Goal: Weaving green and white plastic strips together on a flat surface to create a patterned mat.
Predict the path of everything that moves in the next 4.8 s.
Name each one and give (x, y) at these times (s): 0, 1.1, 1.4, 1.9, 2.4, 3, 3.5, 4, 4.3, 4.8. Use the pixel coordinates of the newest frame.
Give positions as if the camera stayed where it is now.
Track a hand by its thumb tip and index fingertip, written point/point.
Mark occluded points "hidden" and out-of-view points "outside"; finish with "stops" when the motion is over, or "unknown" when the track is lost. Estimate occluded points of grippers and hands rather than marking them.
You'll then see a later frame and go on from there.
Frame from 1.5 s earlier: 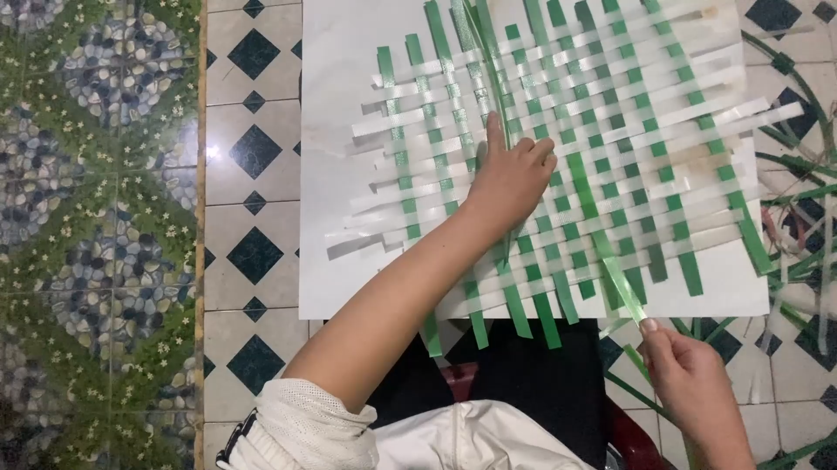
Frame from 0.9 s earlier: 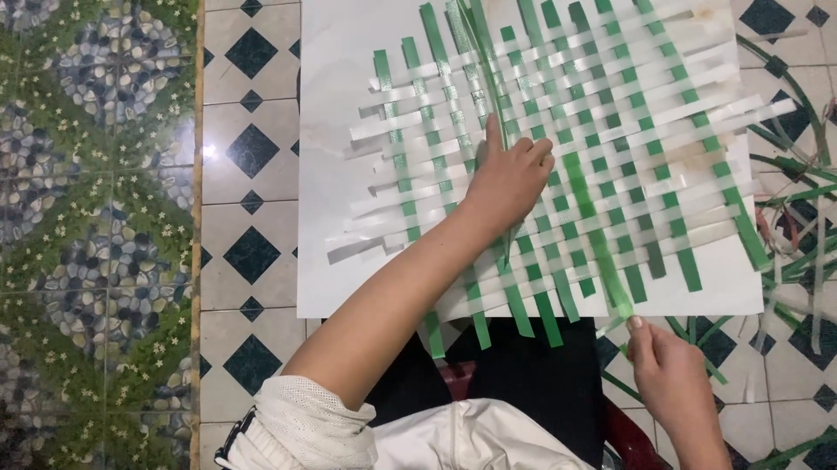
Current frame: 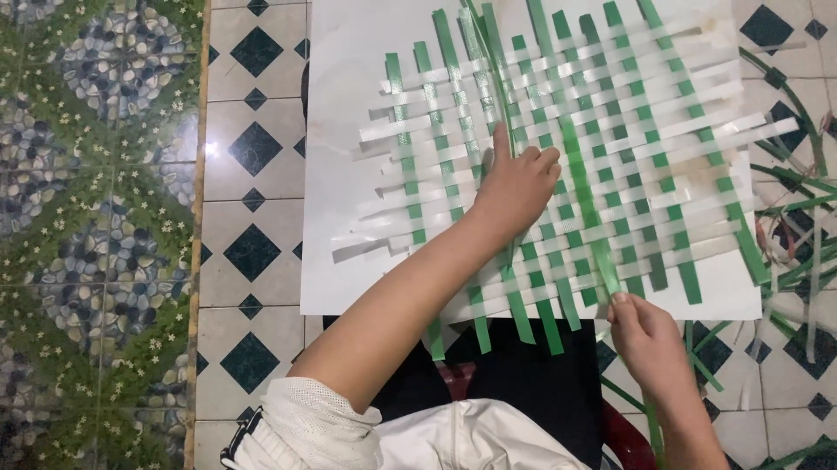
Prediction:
bright green plastic strip: (607, 268) (771, 311) (672, 210) (547, 157) (532, 129) stops
left hand: (533, 182)/(542, 177) (550, 191)/(547, 147) (512, 195)/(511, 164) (531, 225)/(525, 199) (476, 269)/(456, 228) (445, 236)/(437, 196) (433, 251)/(423, 205) (449, 362)/(437, 350) (464, 344)/(457, 323) (468, 316)/(451, 307)
right hand: (618, 295)/(612, 329) (786, 416)/(794, 390) (669, 201)/(678, 161) (555, 227)/(579, 203) (598, 230)/(605, 203) (579, 250)/(594, 208) (559, 315)/(597, 276) (540, 338)/(542, 303) (489, 343)/(500, 329) (461, 353)/(457, 349)

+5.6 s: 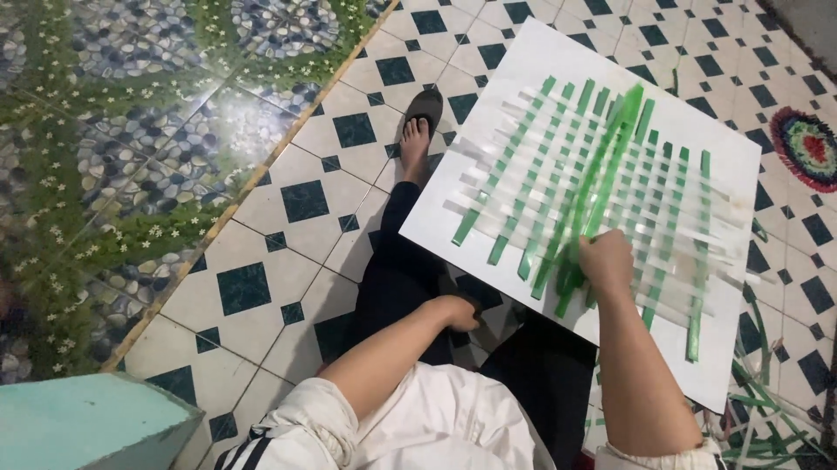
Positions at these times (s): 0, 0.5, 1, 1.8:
bright green plastic strip: (603, 198) (623, 195) (585, 161) (681, 117)
green plastic strip: (579, 193) (579, 193) (566, 160) (630, 158)
right hand: (583, 243)/(590, 258) (611, 235)/(608, 247) (544, 220)/(557, 239) (601, 215)/(610, 210)

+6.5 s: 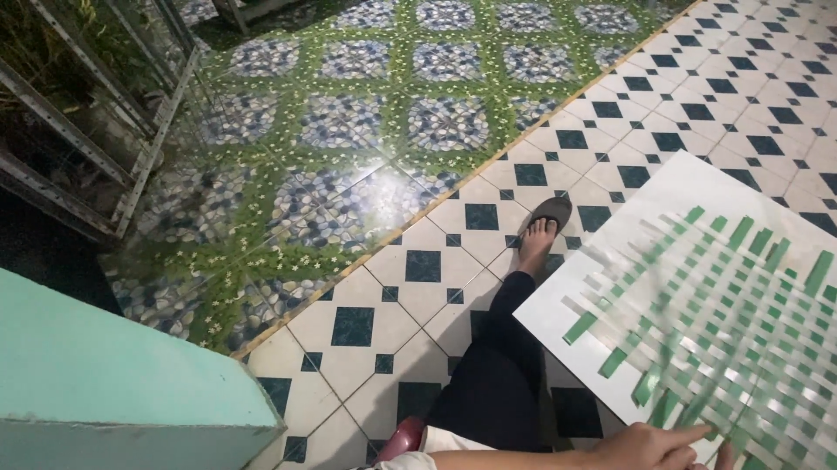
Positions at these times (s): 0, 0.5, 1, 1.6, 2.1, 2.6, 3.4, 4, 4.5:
bright green plastic strip: hidden hidden (778, 433) (803, 385) (737, 312) (738, 311) (822, 346) outside (753, 333)
green plastic strip: hidden hidden hidden hidden (750, 340) (748, 338) (811, 405) (797, 393) outside
left hand: (690, 443)/(709, 424) (686, 447)/(713, 411) (702, 462)/(733, 433) (703, 443)/(721, 415) (688, 397)/(687, 352) (696, 401)/(687, 359) (691, 408)/(715, 406) (690, 399)/(686, 411) (681, 400)/(699, 402)

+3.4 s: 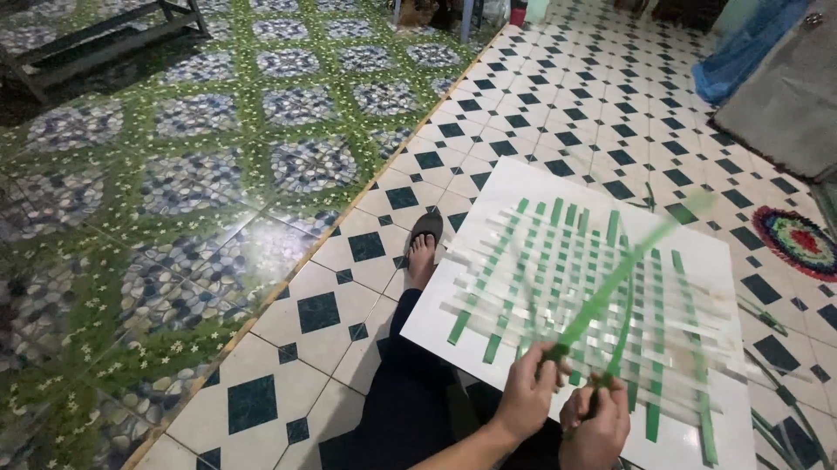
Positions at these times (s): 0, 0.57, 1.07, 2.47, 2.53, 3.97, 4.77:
bright green plastic strip: (615, 281) (640, 266) (575, 285) (603, 312) (638, 294) (610, 297) (657, 221)
green plastic strip: (624, 326) (609, 321) (639, 326) (634, 308) (616, 308) (606, 294) (622, 182)
left hand: (553, 360)/(568, 351) (550, 353)/(551, 364) (544, 356)/(558, 353) (555, 370)/(569, 375) (560, 377)/(576, 380) (565, 350)/(575, 359) (590, 275)/(594, 288)
right hand: (601, 388)/(592, 378) (600, 385)/(590, 373) (617, 389)/(601, 370) (605, 392)/(590, 375) (587, 385)/(571, 369) (594, 373)/(575, 361) (600, 286)/(592, 290)

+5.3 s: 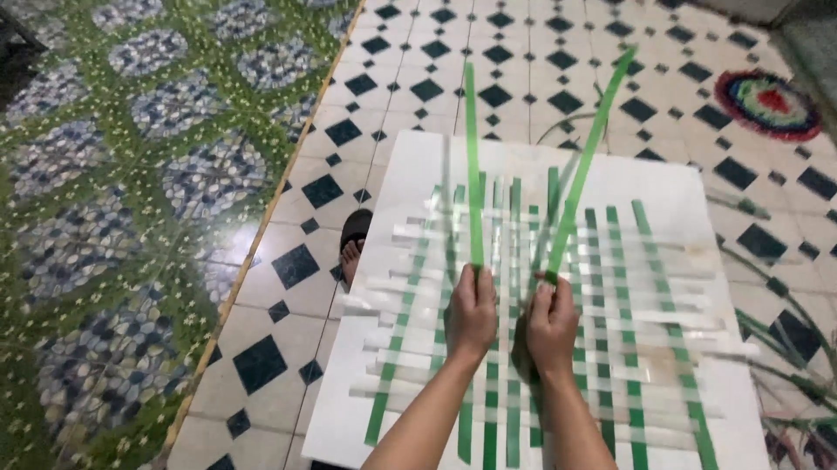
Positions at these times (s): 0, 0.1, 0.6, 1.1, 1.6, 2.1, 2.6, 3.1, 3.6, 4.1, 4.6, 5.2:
bright green plastic strip: (473, 183) (467, 162) (514, 190) (402, 203) (408, 228) (335, 209) (516, 187) (467, 187) (422, 187) (550, 224) (587, 239) (563, 211)
green plastic strip: (583, 170) (591, 175) (466, 174) (647, 228) (613, 264) (641, 246) (571, 168) (598, 196) (612, 243) (576, 216) (543, 192) (575, 198)
left hand: (483, 272)/(492, 288) (484, 269)/(489, 291) (493, 267)/(498, 303) (476, 266)/(490, 290) (486, 270)/(493, 270) (474, 270)/(492, 276) (500, 274)/(512, 287) (509, 281)/(512, 299) (477, 271)/(498, 281) (514, 288)/(517, 301) (525, 302)/(522, 298) (523, 294)/(518, 303)
right hand: (548, 285)/(538, 275) (542, 283)/(542, 269) (525, 287)/(514, 277) (565, 288)/(559, 278) (553, 286)/(558, 272) (552, 285)/(562, 265) (551, 287)/(553, 262) (546, 287)/(537, 274) (568, 286)/(564, 292) (542, 288)/(526, 283) (541, 292)/(523, 284) (542, 291)/(526, 296)

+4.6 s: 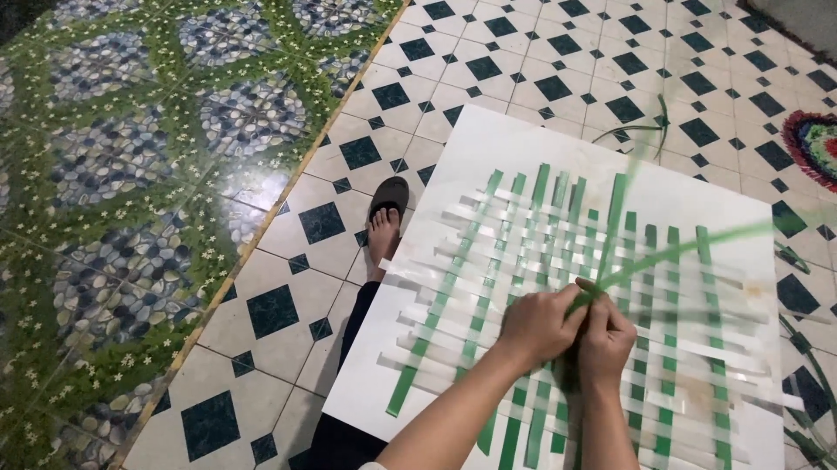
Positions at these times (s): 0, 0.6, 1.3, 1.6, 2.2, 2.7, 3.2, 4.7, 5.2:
bright green plastic strip: (667, 255) (647, 220) (686, 226) (673, 217) (648, 199) (629, 186) (634, 225) hidden (664, 297)
green plastic strip: (625, 196) (660, 210) hidden hidden hidden (536, 161) (630, 145) hidden hidden
left hand: (583, 306)/(576, 301) (584, 298)/(572, 305) (582, 295)/(571, 302) (559, 276)/(567, 295) (558, 274)/(568, 292) (571, 285)/(569, 298) (577, 289)/(565, 299) (564, 274)/(559, 307) (590, 320)/(571, 321)
right hand: (599, 299)/(579, 287) (600, 298)/(578, 299) (587, 298)/(589, 272) (620, 297)/(626, 270) (616, 296)/(611, 274) (603, 296)/(587, 289) (595, 305)/(587, 322) (633, 300)/(615, 330) (605, 317)/(593, 327)

